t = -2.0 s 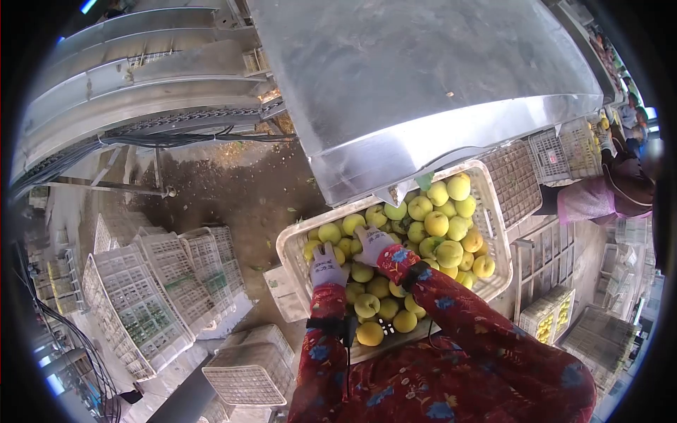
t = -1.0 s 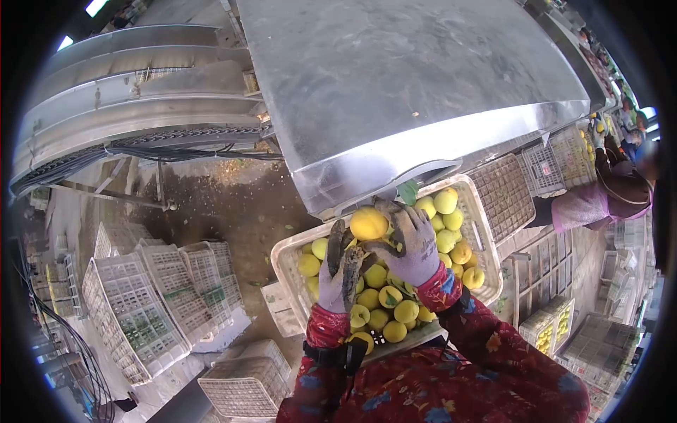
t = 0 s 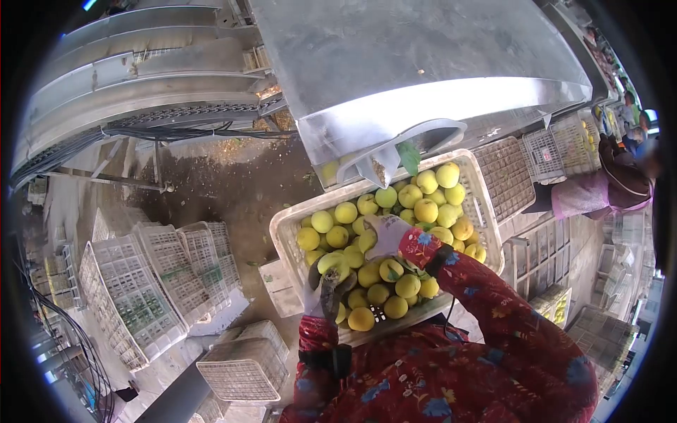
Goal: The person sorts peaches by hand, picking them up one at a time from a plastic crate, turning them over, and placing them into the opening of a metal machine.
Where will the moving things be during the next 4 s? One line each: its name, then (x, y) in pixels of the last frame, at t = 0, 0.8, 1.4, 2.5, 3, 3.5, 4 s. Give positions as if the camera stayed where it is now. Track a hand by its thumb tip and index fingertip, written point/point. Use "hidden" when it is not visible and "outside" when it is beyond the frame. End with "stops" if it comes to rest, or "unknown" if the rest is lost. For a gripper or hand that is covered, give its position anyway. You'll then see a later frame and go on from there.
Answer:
yellow-green peach: (332, 265) (357, 223) hidden hidden hidden hidden hidden
yellow peach: hidden hidden (386, 261) (362, 222) hidden hidden hidden
yellow-green peach: hidden hidden hidden hidden hidden (382, 250) (358, 235)
yellow-green peach: hidden hidden hidden hidden hidden (430, 219) (400, 196)
left hand: (333, 272)/(329, 255) (344, 240)/(343, 208) (403, 276)/(397, 248) (349, 240)/(354, 214) (361, 233)/(355, 213) (390, 262)/(379, 238) (350, 245)/(356, 220)
right hand: (370, 258)/(366, 226) (380, 233)/(390, 179) (430, 224)/(433, 193) (385, 243)/(394, 191) (369, 168)/(384, 136) (421, 248)/(422, 223) (394, 218)/(419, 186)

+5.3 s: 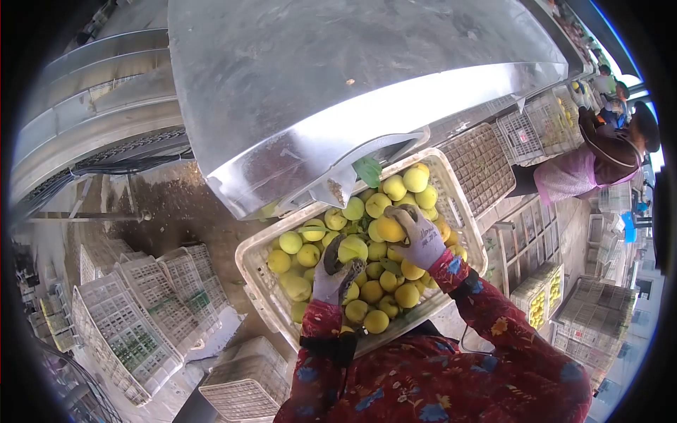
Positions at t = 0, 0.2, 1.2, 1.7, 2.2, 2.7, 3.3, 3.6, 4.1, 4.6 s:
green peach: (352, 251) (339, 260) (333, 209) hidden hidden hidden hidden hidden hidden hidden
orange-yellow peach: (391, 227) (376, 249) hidden hidden hidden hidden hidden hidden hidden hidden
large pale green peach: hidden hidden hidden (335, 261) (331, 288) (306, 263) hidden hidden hidden hidden
yellow-green peach: hidden hidden hidden (392, 223) (361, 263) hidden hidden hidden hidden hidden
yellow peach: hidden hidden hidden hidden hidden hidden hidden (334, 284) (325, 272) (298, 261)
left hand: (352, 259)/(344, 237) (337, 276)/(333, 241) (316, 250)/(313, 221) (361, 274)/(344, 245) (327, 295)/(326, 258) (303, 286)/(285, 244) (326, 266)/(309, 236) (360, 307)/(352, 283) (339, 290)/(314, 253) (299, 286)/(266, 240)
right hand: (392, 246)/(389, 212) (378, 279)/(384, 231) (330, 237)/(343, 188) (381, 240)/(374, 222) (361, 290)/(361, 242) (319, 191)/(339, 155) (315, 190)/(339, 157) (363, 217)/(377, 189) (351, 260)/(356, 214) (317, 198)/(335, 154)

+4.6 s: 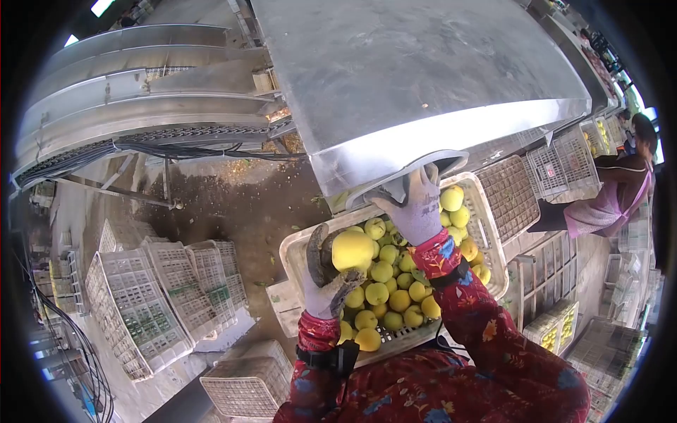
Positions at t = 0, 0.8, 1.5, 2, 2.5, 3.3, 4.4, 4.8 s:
yellow peach: hidden hidden (366, 253) (372, 233) hidden hidden hidden hidden
yellow peach: hidden hidden hidden hidden hidden hidden (352, 290) (348, 273)
yellow-green peach: hidden hidden hidden hidden hidden hidden (405, 235) (380, 254)
left hand: (352, 272)/(324, 229) (382, 310)/(387, 284) (374, 264)/(355, 234) (372, 256)/(350, 222) (356, 269)/(338, 242) (361, 281)/(337, 244) (363, 301)/(361, 287) (353, 282)/(342, 257)
right hand: (375, 199)/(396, 163) (433, 217)/(438, 194) (392, 234)/(411, 192) (382, 258)/(391, 218) (377, 194)/(398, 164) (389, 278)/(400, 232) (393, 258)/(395, 237) (385, 270)/(382, 239)

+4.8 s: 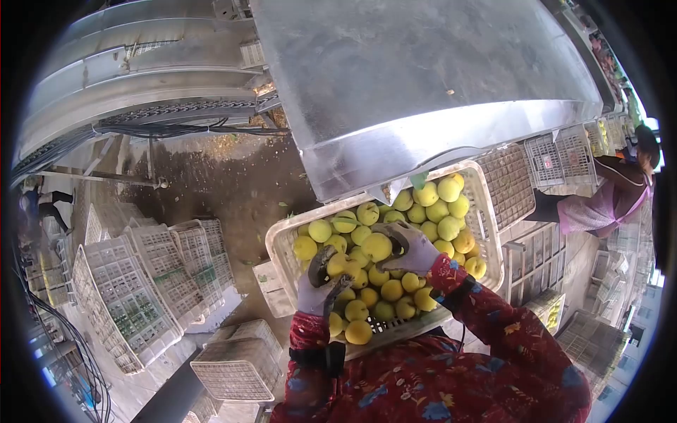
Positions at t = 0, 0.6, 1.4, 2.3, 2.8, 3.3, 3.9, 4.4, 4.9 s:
yellow peach: (341, 266) (361, 250) hidden hidden hidden hidden hidden hidden hidden
yellow-green peach: hidden hidden hidden (360, 265) (360, 235) hidden hidden hidden hidden
golden peach: hidden hidden hidden hidden hidden (345, 261) (352, 260) (364, 234) hidden
left hand: (346, 277)/(334, 249) (373, 268)/(343, 232) (361, 304)/(354, 294) (370, 287)/(348, 245) (375, 248)/(350, 214) (352, 272)/(348, 251) (364, 281)/(337, 238) (373, 254)/(345, 215) (353, 257)/(349, 243)
right hand: (380, 265)/(378, 230) (380, 185)/(407, 157) (388, 221)/(406, 197) (388, 250)/(420, 214) (377, 269)/(382, 226) (395, 214)/(410, 190) (389, 273)/(405, 239) (378, 262)/(394, 214) (396, 216)/(413, 191)

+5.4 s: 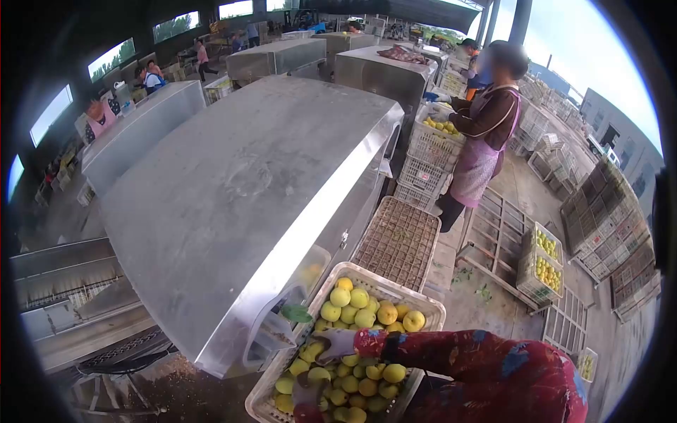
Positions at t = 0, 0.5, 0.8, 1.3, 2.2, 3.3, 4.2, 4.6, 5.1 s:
yellow peach: (318, 376) (294, 390) (280, 386) (278, 357) hidden hidden hidden hidden hidden
yellow-green peach: (316, 347) (308, 368) hidden hidden hidden hidden hidden hidden hidden
large green peach: hidden hidden hidden hidden hidden hidden (292, 380) (296, 382) (279, 385)
left hand: (325, 380)/(308, 370) (295, 406)/(281, 381) (290, 400)/(262, 383) (289, 385)/(268, 375) (296, 396)/(293, 385) (279, 393)/(264, 386) (317, 391)/(298, 377) (298, 391)/(280, 376) (276, 396)/(265, 379)
right hand: (321, 361)/(310, 335) (317, 384)/(302, 347) (265, 336)/(269, 309) (284, 373)/(277, 342) (324, 390)/(303, 369) (278, 351)/(270, 323) (317, 378)/(302, 351) (310, 386)/(289, 348) (278, 361)/(271, 326)

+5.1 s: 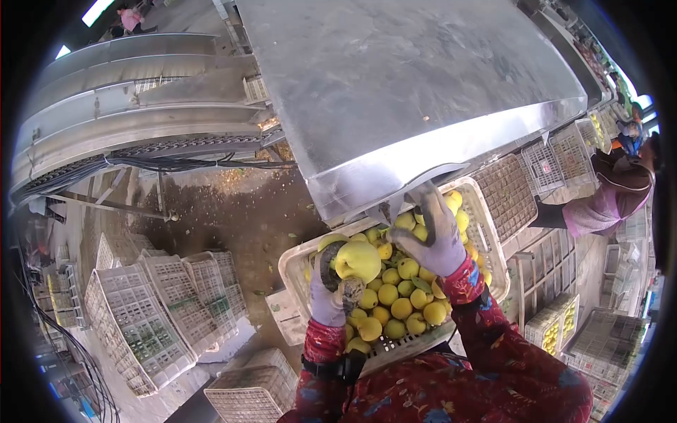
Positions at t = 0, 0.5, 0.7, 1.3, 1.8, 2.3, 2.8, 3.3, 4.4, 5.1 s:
large green peach: (357, 261) (354, 255) (372, 249) hidden hidden hidden hidden hidden hidden hidden
yellow-green peach: hidden hidden hidden (453, 206) (431, 230) hidden hidden hidden hidden hidden
yellow peach: hidden hidden hidden hidden hidden (391, 277) (387, 203) hidden hidden hidden
yellow peach: hidden hidden hidden hidden hidden hidden hidden (458, 220) (398, 217) hidden
yellow-green peach: hidden hidden hidden hidden hidden hidden hidden (390, 239) (358, 273) hidden
left hand: (352, 274)/(339, 244) (348, 269)/(328, 238) (369, 270)/(355, 234) (419, 279)/(405, 258) (455, 297)/(446, 268) (395, 294)/(380, 268) (366, 266)/(352, 240) (407, 250)/(390, 230) (349, 283)/(355, 247) (356, 255)/(359, 245)
right hand: (385, 236)/(406, 191) (383, 203)/(407, 170) (385, 280)/(394, 232) (446, 213)/(458, 192) (425, 251)/(449, 211) (380, 200)/(396, 166) (386, 224)/(406, 187) (445, 235)/(454, 215) (388, 238)/(421, 200) (376, 199)/(396, 173)

